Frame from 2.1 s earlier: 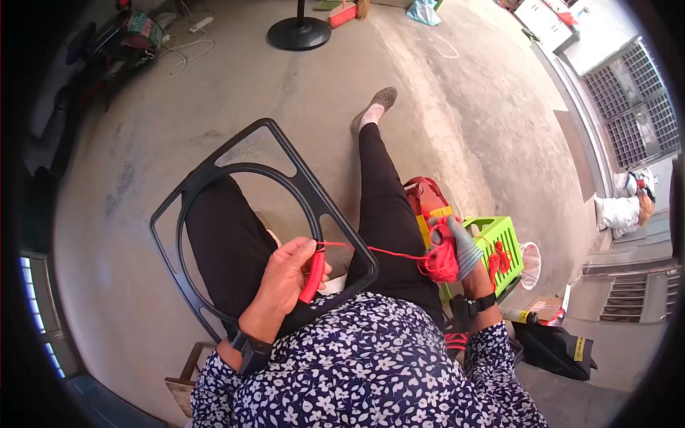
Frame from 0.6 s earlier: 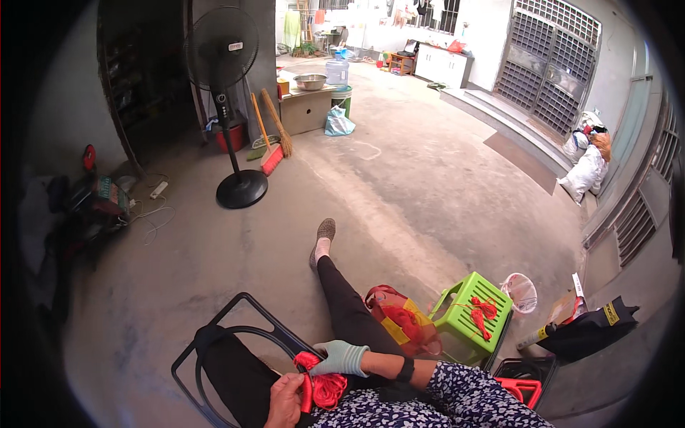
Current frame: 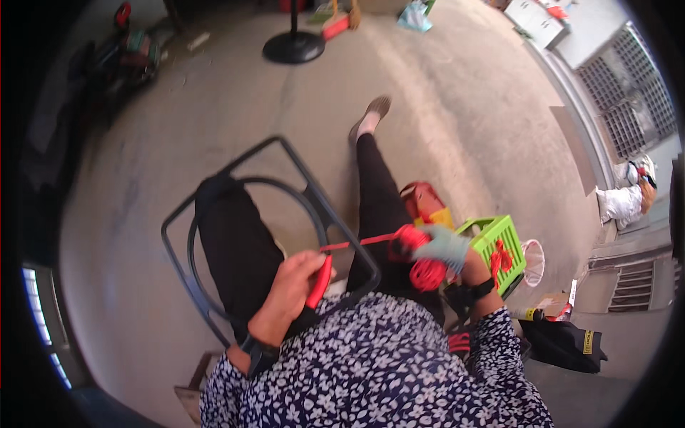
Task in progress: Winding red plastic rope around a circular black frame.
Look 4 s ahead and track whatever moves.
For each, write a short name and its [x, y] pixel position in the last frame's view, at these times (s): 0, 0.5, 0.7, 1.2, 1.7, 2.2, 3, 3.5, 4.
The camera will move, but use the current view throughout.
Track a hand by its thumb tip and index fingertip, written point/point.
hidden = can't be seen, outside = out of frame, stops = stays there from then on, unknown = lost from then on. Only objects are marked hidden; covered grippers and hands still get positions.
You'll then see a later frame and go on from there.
black plastic frame with circular ring: [264, 248] [261, 251] [263, 250] [252, 248] [255, 248] [263, 243] [251, 250] [245, 250] [245, 253]
bundle of red plastic rope: [422, 260] [427, 236] [436, 243] [421, 252] [449, 244] [387, 203] [350, 274] [392, 264] [452, 251]
left hand: [320, 256]/[325, 265] [316, 259]/[332, 265] [315, 260]/[332, 270] [316, 260]/[331, 270] [320, 255]/[330, 263] [324, 255]/[333, 264] [317, 258]/[325, 263] [296, 250]/[305, 258] [290, 252]/[296, 258]
right hand: [411, 256]/[406, 245] [450, 203]/[430, 201] [452, 212]/[428, 212] [431, 225]/[408, 230] [472, 224]/[456, 226] [393, 201]/[403, 187] [332, 262]/[329, 248] [391, 242]/[375, 231] [463, 217]/[456, 222]

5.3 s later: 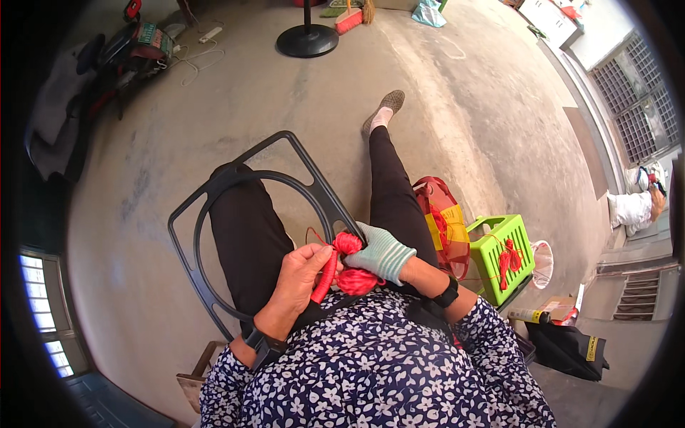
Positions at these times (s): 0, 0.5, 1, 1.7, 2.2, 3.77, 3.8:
bundle of red plastic rope: [353, 265] [412, 249] [486, 229] [369, 251] [352, 249] stops
left hand: [327, 248]/[334, 256] [316, 242]/[327, 252] [312, 241]/[321, 248] [339, 255]/[350, 256] [333, 250]/[339, 258] [334, 257]/[342, 248] [336, 257]/[344, 249]
right hand: [341, 253]/[345, 239] [421, 222]/[407, 219] [501, 201]/[486, 204] [346, 194]/[316, 208] [348, 261]/[350, 247] [343, 191]/[310, 211] [348, 192]/[312, 212]

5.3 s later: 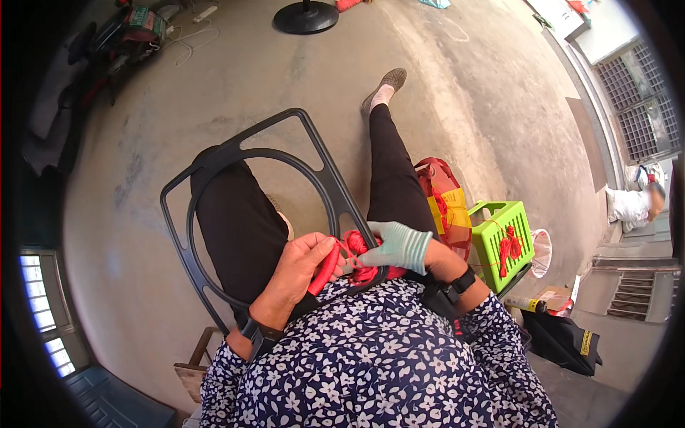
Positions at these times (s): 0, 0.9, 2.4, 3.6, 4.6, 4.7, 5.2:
bundle of red plastic rope: [362, 259] [406, 185] [352, 249] [417, 187] [366, 257] [366, 266] [396, 213]
left hand: [329, 238]/[337, 249] [327, 236]/[330, 241] [325, 234]/[331, 237] [327, 232]/[333, 243] [330, 234]/[335, 232] stops
right hand: [359, 263]/[358, 248] [395, 185]/[409, 164] [347, 242]/[337, 238] [424, 179]/[431, 171] [352, 235]/[346, 230] [354, 252]/[356, 240] [431, 179]/[405, 186]

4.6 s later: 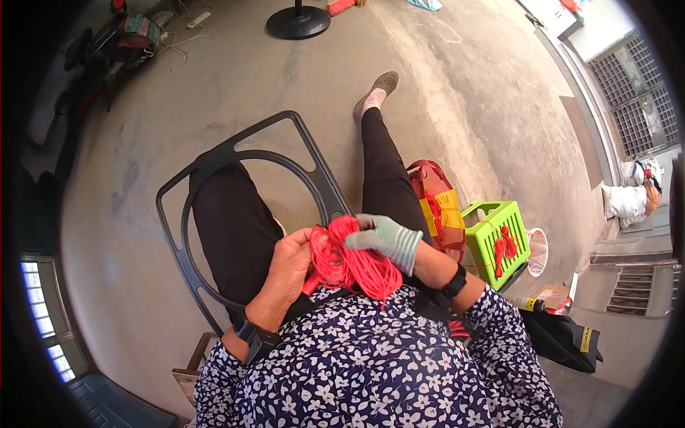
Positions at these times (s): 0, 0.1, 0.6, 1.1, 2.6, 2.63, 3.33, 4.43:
black plastic frame with circular ring: [263, 227] [263, 228] [263, 227] [262, 228] [246, 235] [245, 235] [237, 249] [246, 235]
bundle of red plastic rope: [359, 260] [359, 270] [387, 217] [445, 248] [430, 235] [430, 234] [452, 171] [346, 258]
left hand: [322, 238]/[328, 236] [320, 235]/[325, 238] [317, 232]/[327, 239] [318, 227]/[338, 232] [293, 245]/[305, 250] [293, 247]/[305, 252] [282, 253]/[298, 260] [314, 246]/[318, 248]
right hand: [344, 239]/[339, 234] [347, 255]/[349, 244] [422, 181]/[396, 189] [454, 210]/[431, 223] [431, 199]/[407, 213] [431, 199]/[407, 212] [453, 148]/[440, 152] [326, 244]/[325, 234]

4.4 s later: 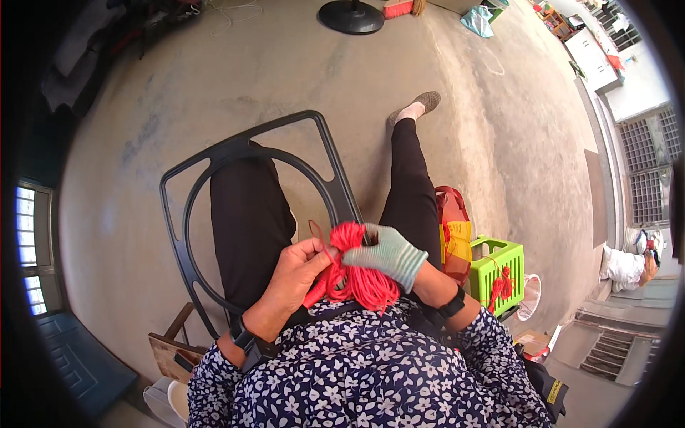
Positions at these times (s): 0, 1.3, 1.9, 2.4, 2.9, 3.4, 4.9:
bundle of red plastic rope: [360, 270] [494, 253] [327, 198] [359, 247] [352, 272] [464, 245] [363, 284]
left hand: [330, 251]/[333, 254] [309, 241]/[315, 248] [332, 252]/[334, 261] [330, 251]/[335, 251] [327, 247]/[332, 256] [320, 243]/[326, 251] [329, 247]/[334, 256]
right hand: [344, 253]/[343, 241] [507, 223]/[499, 224] [361, 180]/[357, 174] [349, 210]/[318, 213] [344, 268]/[348, 251] [475, 224]/[466, 225] [349, 267]/[353, 258]

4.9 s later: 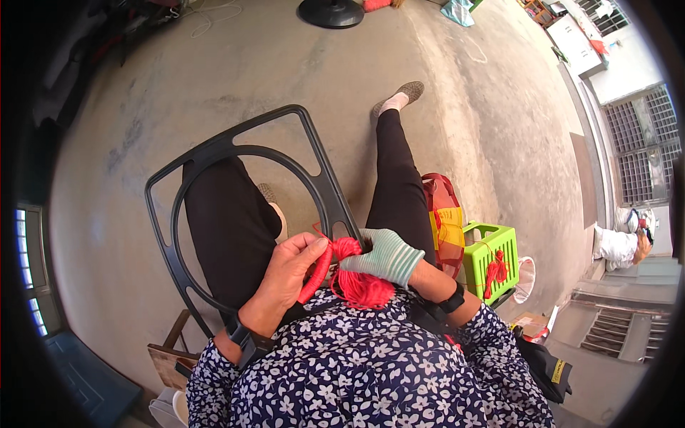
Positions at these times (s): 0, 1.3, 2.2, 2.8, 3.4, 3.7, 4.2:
bundle of red plastic rope: [359, 275] [313, 184] [346, 264] [363, 255] [421, 245] [456, 222] [398, 190]
right hand: [342, 259]/[346, 249] [350, 168]/[352, 161] [342, 255]/[342, 230] [365, 273]/[361, 254] [429, 231]/[413, 222] [475, 203]/[465, 205] [401, 179]/[406, 167]

